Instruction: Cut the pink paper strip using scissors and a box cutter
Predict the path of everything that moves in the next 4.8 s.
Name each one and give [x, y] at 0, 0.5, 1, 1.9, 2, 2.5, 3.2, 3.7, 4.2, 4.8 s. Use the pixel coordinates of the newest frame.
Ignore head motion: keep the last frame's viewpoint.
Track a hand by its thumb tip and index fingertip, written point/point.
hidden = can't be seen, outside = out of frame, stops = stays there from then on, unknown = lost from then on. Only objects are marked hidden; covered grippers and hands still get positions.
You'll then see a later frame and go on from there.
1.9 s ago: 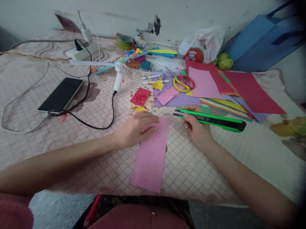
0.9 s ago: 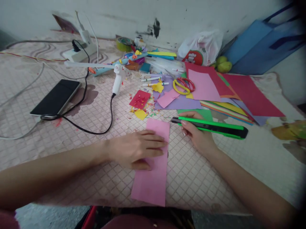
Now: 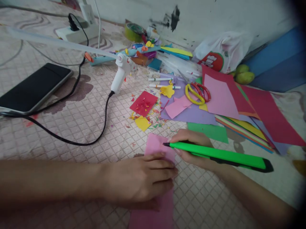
pink paper strip: [154, 197] [154, 197] [154, 197] [154, 197] [154, 197] [154, 197] [154, 197] [154, 186] [149, 190] [149, 189]
green box cutter: [219, 155] [218, 148] [215, 151] [214, 150] [214, 150] [217, 152] [216, 152] [221, 147] [216, 151] [214, 151]
left hand: [163, 210]/[174, 187] [161, 203]/[173, 186] [160, 203]/[174, 186] [160, 202]/[173, 185] [160, 201]/[173, 185] [160, 203]/[173, 186] [163, 208]/[173, 187] [164, 158]/[165, 143] [164, 153]/[163, 144] [163, 153]/[163, 144]
right hand: [176, 148]/[171, 146] [175, 144]/[171, 144] [173, 146]/[168, 146] [174, 145]/[169, 146] [173, 145]/[168, 146] [175, 145]/[172, 145] [174, 145]/[170, 146] [180, 144]/[176, 139] [175, 148]/[170, 146] [173, 147]/[168, 147]

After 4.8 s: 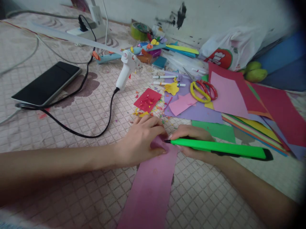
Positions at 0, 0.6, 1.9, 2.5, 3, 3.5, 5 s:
green box cutter: [219, 148] [220, 149] [224, 158] [226, 159] [232, 167] [225, 166] [222, 166]
right hand: [176, 143]/[171, 142] [176, 145]/[170, 142] [178, 144]/[171, 143] [178, 144]/[172, 143] [181, 148]/[177, 142] [178, 147]/[173, 142] [177, 147]/[171, 144]

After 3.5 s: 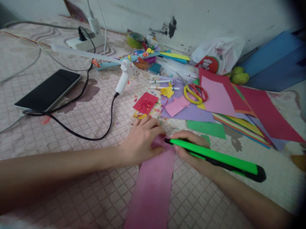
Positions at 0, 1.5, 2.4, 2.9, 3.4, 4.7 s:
green box cutter: [215, 157] [213, 158] [211, 145] [210, 145] [210, 145] [216, 155]

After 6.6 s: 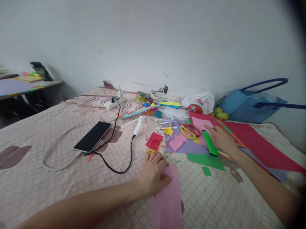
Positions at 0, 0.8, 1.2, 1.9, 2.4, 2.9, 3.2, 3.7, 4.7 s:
white hot glue gun: [141, 123] [145, 117] [155, 125] [189, 146] [190, 145] [188, 143] [190, 145] [185, 146] [181, 148]
left hand: [170, 179]/[169, 168] outside/[179, 216] outside/[175, 214] [151, 164]/[157, 153] [153, 138]/[157, 128] [168, 138]/[163, 140] [154, 129]/[156, 135] [166, 137]/[163, 139] [157, 137]/[151, 145]
right hand: [212, 134]/[205, 128] [138, 119]/[140, 122] [154, 118]/[156, 120] [189, 142]/[191, 146] [188, 146]/[183, 145] [187, 146]/[180, 146] [186, 148]/[180, 148] [181, 150]/[176, 151] [178, 152]/[175, 156]

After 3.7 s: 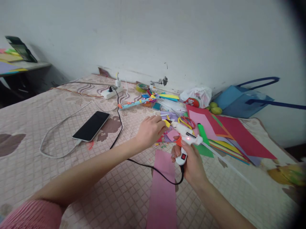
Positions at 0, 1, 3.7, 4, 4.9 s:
pink paper strip: [163, 187] [163, 187] [163, 190] [162, 191] [120, 172]
white hot glue gun: [185, 137] [180, 138] hidden [213, 88] [142, 133]
left hand: [167, 128]/[164, 130] [158, 128]/[152, 136] [159, 155]/[160, 150] [155, 155]/[154, 153] [114, 137]/[116, 136]

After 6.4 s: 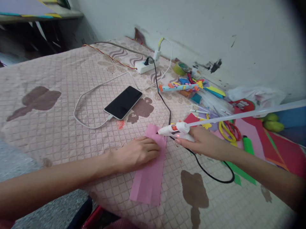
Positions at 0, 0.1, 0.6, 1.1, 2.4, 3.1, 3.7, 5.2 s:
white hot glue gun: [175, 130] [176, 130] [174, 129] [172, 128] [228, 44] [234, 69] [239, 88] [168, 93]
light blue decorated paper wand: [180, 87] [180, 87] [180, 87] [180, 87] [180, 87] [177, 85] [198, 75] [191, 79]
left hand: [157, 157]/[159, 161] [157, 158]/[158, 160] [157, 159]/[158, 161] [158, 162]/[159, 163] [155, 171]/[158, 171] [166, 95]/[166, 90] [188, 77]/[187, 72] [148, 103]/[151, 104]
right hand: [176, 139]/[174, 138] [175, 139]/[174, 138] [173, 137]/[175, 140] [172, 137]/[178, 142] [210, 60]/[208, 61] unknown

